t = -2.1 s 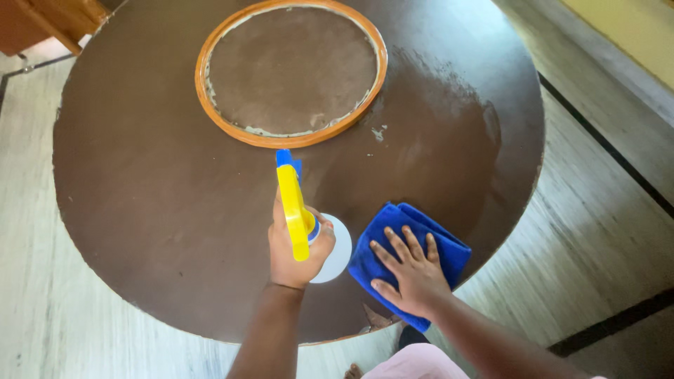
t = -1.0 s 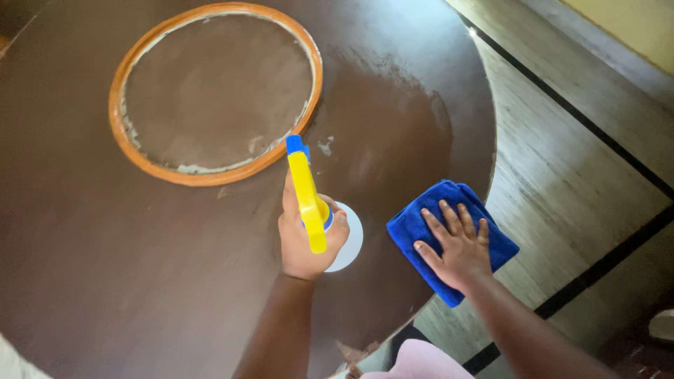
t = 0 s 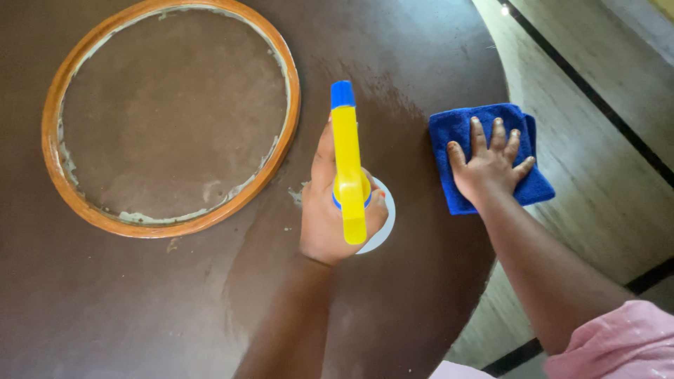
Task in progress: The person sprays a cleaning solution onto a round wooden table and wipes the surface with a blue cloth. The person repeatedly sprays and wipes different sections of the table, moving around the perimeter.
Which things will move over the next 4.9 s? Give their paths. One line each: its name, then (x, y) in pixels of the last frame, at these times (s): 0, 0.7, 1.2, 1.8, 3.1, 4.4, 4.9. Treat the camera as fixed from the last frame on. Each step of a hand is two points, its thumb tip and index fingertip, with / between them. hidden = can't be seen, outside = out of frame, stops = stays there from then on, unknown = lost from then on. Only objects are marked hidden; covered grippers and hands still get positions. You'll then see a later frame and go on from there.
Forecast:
white spray bottle with yellow and blue nozzle: (357, 196) (301, 301) outside outside outside (144, 337) (154, 331)
folded blue cloth: (489, 159) (483, 229) (432, 328) outside (340, 310) (357, 219) (410, 170)
left hand: (378, 199)/(333, 118) (322, 299)/(268, 231) outside outside outside (169, 314)/(131, 298) (178, 310)/(146, 299)
right hand: (450, 145)/(477, 118) (439, 219)/(466, 186) (384, 323)/(407, 281) outside (318, 325)/(330, 274) (337, 235)/(334, 190) (387, 179)/(393, 139)

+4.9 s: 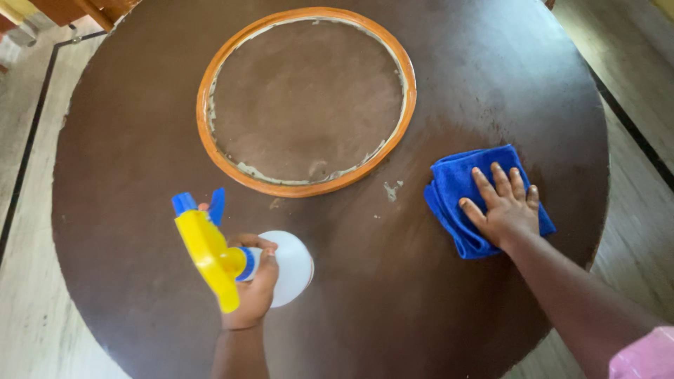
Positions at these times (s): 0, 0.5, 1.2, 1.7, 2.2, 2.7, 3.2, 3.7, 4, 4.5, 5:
white spray bottle with yellow and blue nozzle: (249, 263) (237, 317) outside outside (295, 372) (305, 311) (301, 317) outside outside outside outside
folded blue cloth: (488, 201) (450, 259) (347, 339) outside (478, 336) (551, 250) (520, 256) (409, 312) (369, 375) outside (457, 284)
left hand: (270, 253)/(251, 235) (257, 312)/(231, 276) outside/(167, 372) outside/(169, 368) (316, 365)/(262, 303) (327, 305)/(308, 280) (322, 308)/(287, 278) outside/(207, 366) outside/(150, 378) outside outside/(165, 370)
right hand: (463, 204)/(477, 169) (420, 264)/(437, 225) (318, 354)/(326, 305) outside/(350, 348) (452, 339)/(471, 295) (529, 245)/(561, 217) (494, 250)/(525, 223) (380, 323)/(394, 277) outside/(345, 343) outside/(442, 341) (434, 281)/(449, 238)

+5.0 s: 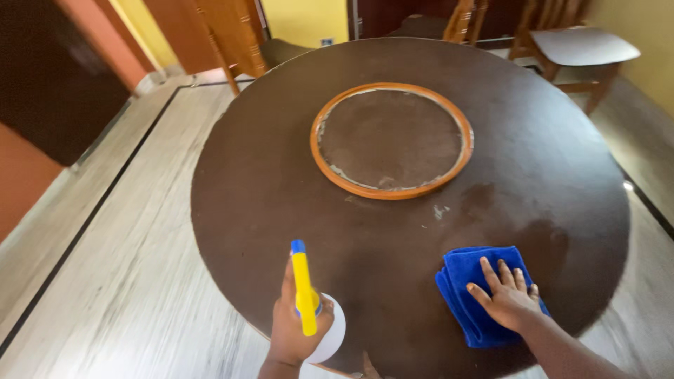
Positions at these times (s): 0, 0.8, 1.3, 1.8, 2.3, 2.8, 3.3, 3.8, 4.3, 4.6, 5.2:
white spray bottle with yellow and blue nozzle: (312, 311) (329, 306) (319, 324) (269, 291) (298, 343) (302, 344) (297, 349) (285, 268) (286, 266) (285, 261) (293, 266)
folded blue cloth: (490, 296) (389, 294) (495, 236) (494, 233) (494, 236) (496, 236) (495, 234) (492, 233) (404, 262) (388, 270) (386, 323)
left hand: (326, 307)/(292, 258) (352, 303)/(327, 248) (353, 315)/(343, 280) (275, 274)/(268, 267) (338, 336)/(334, 290) (352, 342)/(350, 300) (341, 351)/(352, 311) (296, 254)/(269, 247) (300, 260)/(269, 245) (305, 256)/(279, 251) (311, 259)/(286, 256)
right hand: (470, 288)/(486, 258) (370, 311)/(358, 278) (470, 234)/(477, 208) (470, 233)/(478, 207) (470, 234)/(478, 209) (469, 234)/(478, 210) (470, 234)/(478, 209) (464, 233)/(474, 208) (382, 276)/(374, 242) (370, 292)/(358, 260) (376, 353)/(352, 319)

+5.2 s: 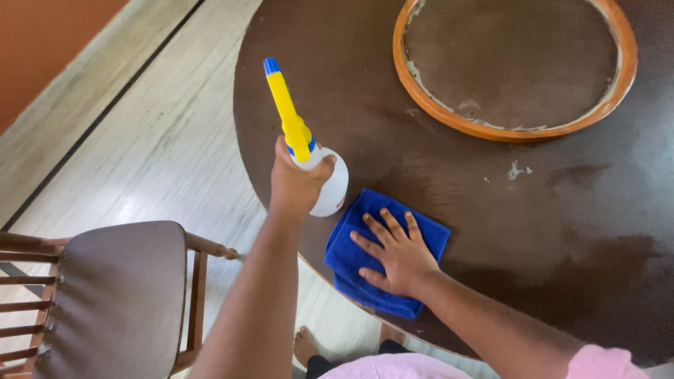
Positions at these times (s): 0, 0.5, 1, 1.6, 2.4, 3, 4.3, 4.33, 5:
white spray bottle with yellow and blue nozzle: (310, 158) (307, 169) (305, 176) (304, 181) (300, 180) (306, 180) stops
folded blue cloth: (385, 253) (436, 295) (512, 326) (435, 257) (596, 221) (587, 264) (410, 249) (402, 249) (491, 222)
left hand: (332, 159)/(307, 145) (329, 170)/(300, 151) (327, 177)/(296, 155) (323, 178)/(295, 161) (321, 177)/(303, 165) (324, 177)/(294, 162) stops
right hand: (363, 274)/(354, 234) (420, 316)/(402, 278) (493, 348)/(470, 309) (412, 271)/(402, 232) (569, 204)/(598, 179) (557, 242)/(597, 224) (393, 255)/(397, 226) (401, 248)/(404, 221) (552, 208)/(562, 188)

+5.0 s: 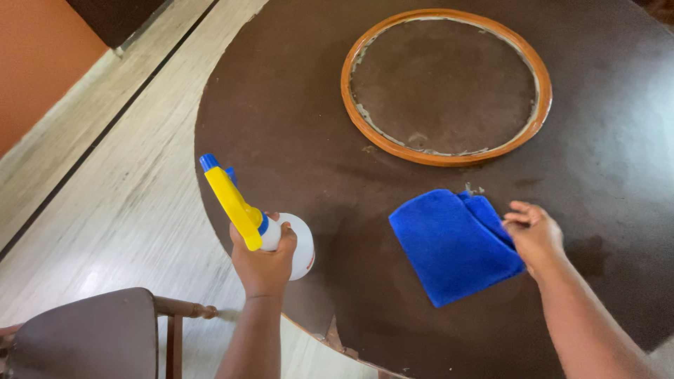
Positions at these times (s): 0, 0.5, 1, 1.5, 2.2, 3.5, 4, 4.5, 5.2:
white spray bottle with yellow and blue nozzle: (269, 231) (271, 232) (274, 231) (272, 230) (274, 227) (290, 195) (280, 188) (288, 201) (301, 257)
folded blue cloth: (456, 244) (452, 249) (477, 253) (470, 246) (459, 226) (433, 216) (518, 205) (511, 215) (439, 275)
left hand: (286, 226)/(256, 214) (288, 229)/(261, 217) (292, 228)/(266, 216) (292, 228)/(264, 215) (293, 224)/(269, 211) (308, 194)/(283, 179) (304, 189)/(286, 178) (310, 201)/(289, 189) (322, 255)/(301, 240)
right hand: (506, 223)/(511, 204) (464, 216)/(477, 204) (508, 234)/(521, 217) (498, 223)/(490, 212) (421, 227)/(448, 195) (407, 217)/(416, 186) (489, 198)/(505, 171) (479, 211)/(499, 184) (409, 281)/(415, 243)

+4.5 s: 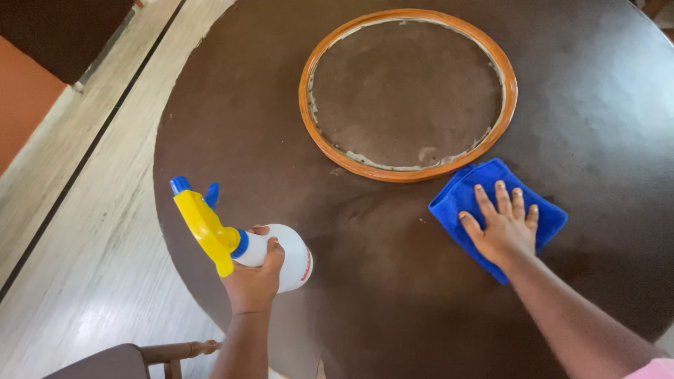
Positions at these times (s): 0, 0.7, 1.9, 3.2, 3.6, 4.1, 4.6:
white spray bottle with yellow and blue nozzle: (251, 246) (271, 307) (358, 297) (231, 292) (216, 273) (225, 262) (202, 266)
folded blue cloth: (496, 218) (427, 296) (580, 235) (355, 326) (344, 328) (345, 261) (329, 306)
left hand: (275, 242)/(251, 232) (293, 301)/(269, 289) (382, 297)/(360, 276) (257, 289)/(238, 277) (237, 272)/(215, 258) (241, 267)/(222, 251) (231, 279)/(159, 227)
right hand: (462, 217)/(479, 185) (396, 308)/(398, 264) (546, 228)/(565, 199) (334, 367)/(320, 319) (312, 373)/(308, 311) (305, 275)/(322, 232) (287, 324)/(308, 273)

